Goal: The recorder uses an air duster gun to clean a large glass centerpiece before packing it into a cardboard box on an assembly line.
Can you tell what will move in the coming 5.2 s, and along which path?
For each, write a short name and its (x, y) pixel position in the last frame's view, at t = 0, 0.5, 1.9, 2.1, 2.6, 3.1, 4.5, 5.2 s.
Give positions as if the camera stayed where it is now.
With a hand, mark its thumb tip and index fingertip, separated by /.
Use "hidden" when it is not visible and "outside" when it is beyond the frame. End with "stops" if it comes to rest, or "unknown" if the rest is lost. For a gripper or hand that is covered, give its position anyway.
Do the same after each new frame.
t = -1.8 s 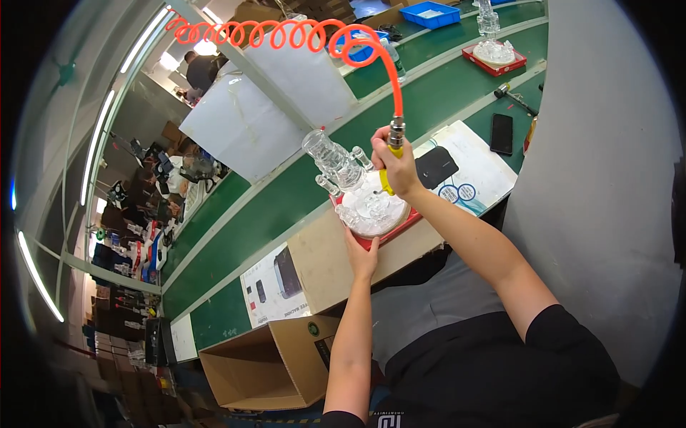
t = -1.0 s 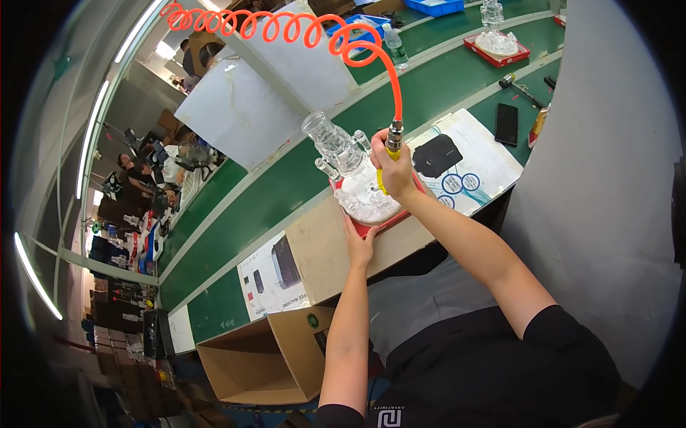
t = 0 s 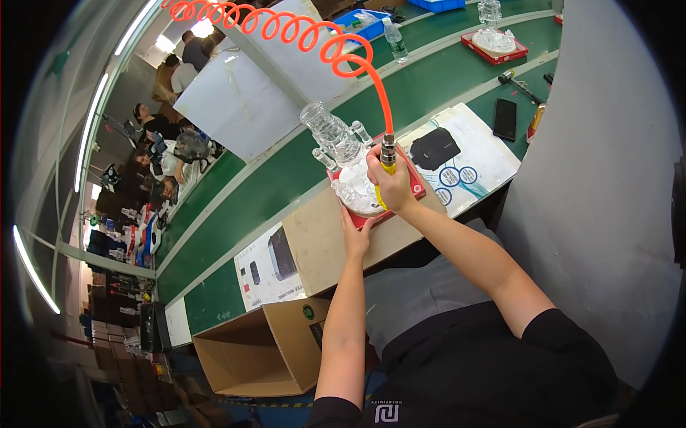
yellow air duster gun: (385, 178) (400, 158) (390, 199) (417, 182) (427, 149) (383, 138) (455, 236) (307, 323)
glass centerpiece on red base: (355, 169) (356, 168) (357, 167) (355, 168) (363, 191) (372, 198) (300, 231) (195, 350)
left hand: (374, 217)/(342, 204) (372, 217)/(342, 205) (353, 222)/(346, 207) (352, 225)/(343, 209) (354, 251)/(347, 234) (362, 257)/(354, 240) (284, 209)/(257, 204) (130, 373)/(126, 371)
right hand: (368, 156)/(370, 160) (385, 136)/(386, 141) (384, 171)/(385, 175) (412, 153)/(411, 159) (423, 120)/(421, 126) (383, 112)/(381, 123) (442, 220)/(438, 217) (282, 331)/(295, 310)

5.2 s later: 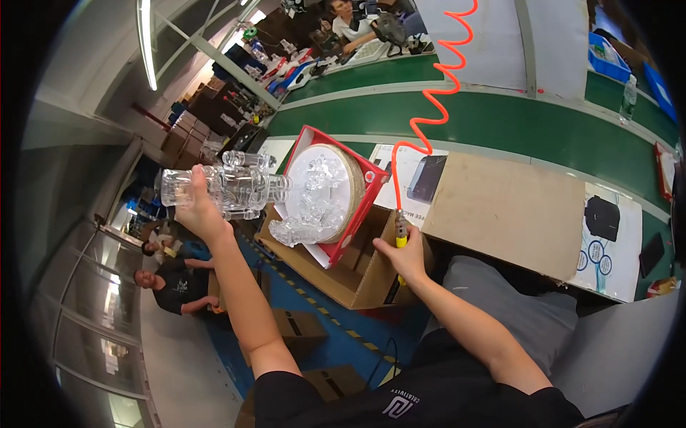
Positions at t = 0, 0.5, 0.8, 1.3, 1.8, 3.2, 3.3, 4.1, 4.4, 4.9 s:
yellow air duster gun: (402, 251) (400, 258) (401, 258) (397, 261) (387, 260) (470, 220) (552, 210) (611, 238) (634, 255) (630, 254)
glass centerpiece on red base: (289, 195) (288, 214) (277, 218) (308, 220) (322, 227) (361, 233) stops
left hand: (195, 170)/(193, 165) (216, 180)/(217, 183) (210, 181)/(213, 187) (273, 187)/(248, 188) (293, 194)/(279, 198) (355, 201)/(350, 200) (361, 201)/(355, 196) (443, 193)/(425, 175) (474, 205)/(451, 184) (457, 204)/(443, 186)
right hand: (377, 240)/(402, 232) (377, 247)/(401, 237) (379, 248)/(404, 238) (375, 252)/(400, 241) (369, 254)/(390, 242) (453, 214)/(461, 209) (540, 200)/(543, 193) (618, 206)/(616, 200) (643, 235)/(638, 222) (639, 233)/(635, 223)

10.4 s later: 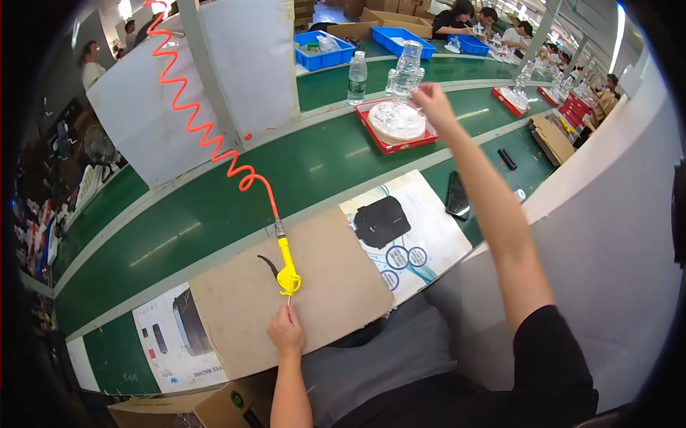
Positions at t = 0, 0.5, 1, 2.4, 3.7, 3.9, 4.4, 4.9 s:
yellow air duster gun: (287, 267) (288, 277) (288, 284) (247, 270) (256, 266) stops
glass centerpiece on red base: (399, 109) (398, 110) (388, 113) (317, 260) stops
left hand: (292, 305)/(290, 316) (292, 312)/(292, 316) (290, 317)/(290, 322) (264, 304)/(273, 312) (270, 302)/(276, 307) stops
right hand: (413, 89)/(417, 85) (390, 54)/(404, 32) (395, 68)/(398, 39) (359, 199)/(363, 189) (378, 244)/(379, 242) (379, 246)/(378, 246) (412, 279)/(406, 284) (450, 336)/(456, 337)

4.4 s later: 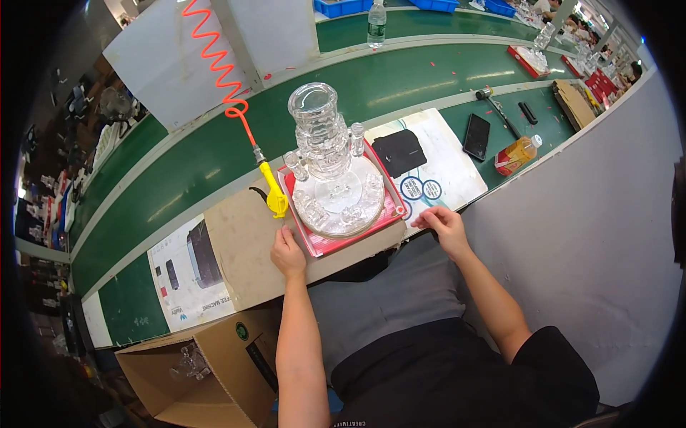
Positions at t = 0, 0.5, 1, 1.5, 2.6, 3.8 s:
yellow air duster gun: (273, 192) (278, 190) (277, 192) (278, 193) (276, 192) (265, 148)
left hand: (285, 226)/(290, 234) (288, 226)/(291, 233) (288, 227)/(290, 234) (289, 226)/(291, 234) (285, 226)/(290, 235) (296, 184)/(293, 176)
right hand: (427, 212)/(421, 217) (462, 285)/(467, 288) (465, 340)/(468, 336) (400, 207)/(404, 197) (432, 201)/(439, 205) (287, 111)/(309, 78)

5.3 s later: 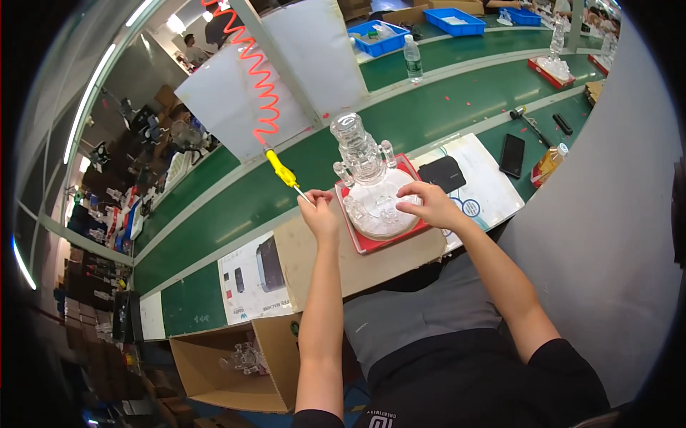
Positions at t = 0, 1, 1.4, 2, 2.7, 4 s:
yellow air duster gun: (283, 171) (378, 58) (392, 88) (403, 145) (396, 186) (417, 193)
left hand: (322, 196)/(318, 195) (366, 134)/(337, 104) (375, 141)/(334, 118) (383, 170)/(338, 145) (385, 205)/(345, 185) (387, 224)/(348, 215)
right hand: (401, 209)/(399, 189) (351, 2)/outside (376, 32)/(362, 28) (394, 107)/(384, 99) (390, 158)/(387, 148) (411, 166)/(410, 161)

